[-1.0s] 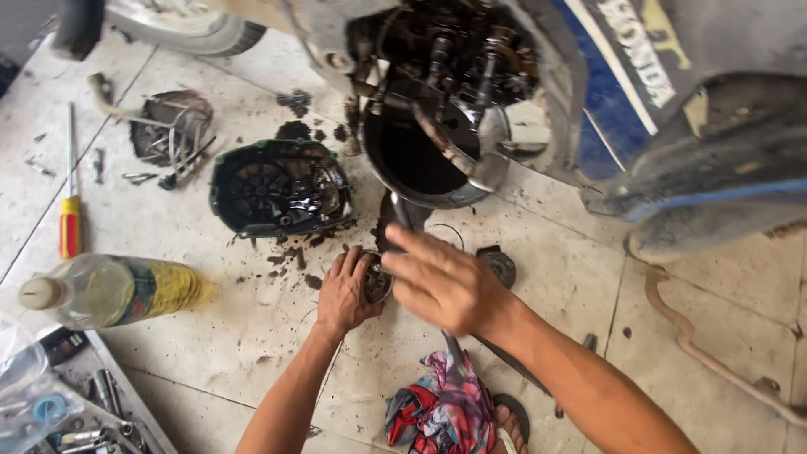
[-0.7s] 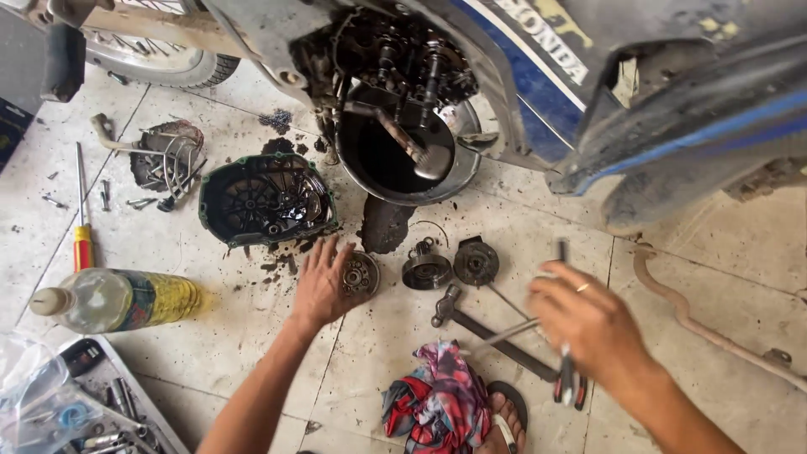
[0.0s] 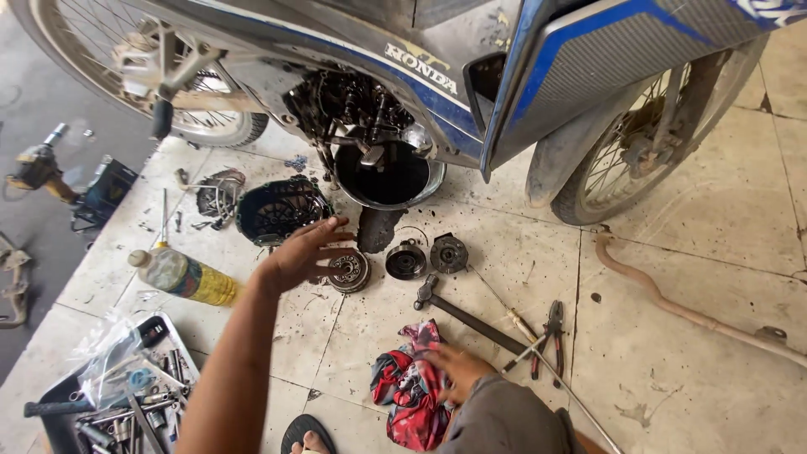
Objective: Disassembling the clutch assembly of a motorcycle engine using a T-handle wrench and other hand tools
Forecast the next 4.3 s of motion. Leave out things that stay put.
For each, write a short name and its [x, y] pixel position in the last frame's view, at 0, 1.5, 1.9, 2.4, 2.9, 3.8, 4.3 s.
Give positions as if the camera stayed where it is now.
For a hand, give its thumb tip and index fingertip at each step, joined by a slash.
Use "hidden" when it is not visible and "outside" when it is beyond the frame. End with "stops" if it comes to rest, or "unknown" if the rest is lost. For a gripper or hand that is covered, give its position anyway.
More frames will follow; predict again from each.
red patterned rag: [411, 385] [573, 254] [531, 208] [535, 357] [537, 336] stops
dark round clutch plate: [448, 253] [448, 253] [448, 253] [448, 253] [443, 259] [473, 244] [392, 255]
left hand: [332, 221]/[349, 222] [539, 235]/[552, 214] [562, 273]/[568, 255] [376, 265]/[370, 242] [374, 303]/[373, 291] [320, 308]/[318, 296] [364, 287]/[374, 275]
right hand: [444, 398]/[418, 354] [733, 197]/[555, 179] [579, 171]/[599, 172] [518, 322]/[517, 292] [438, 293]/[448, 245] [473, 276]/[479, 212] [409, 287]/[387, 226]

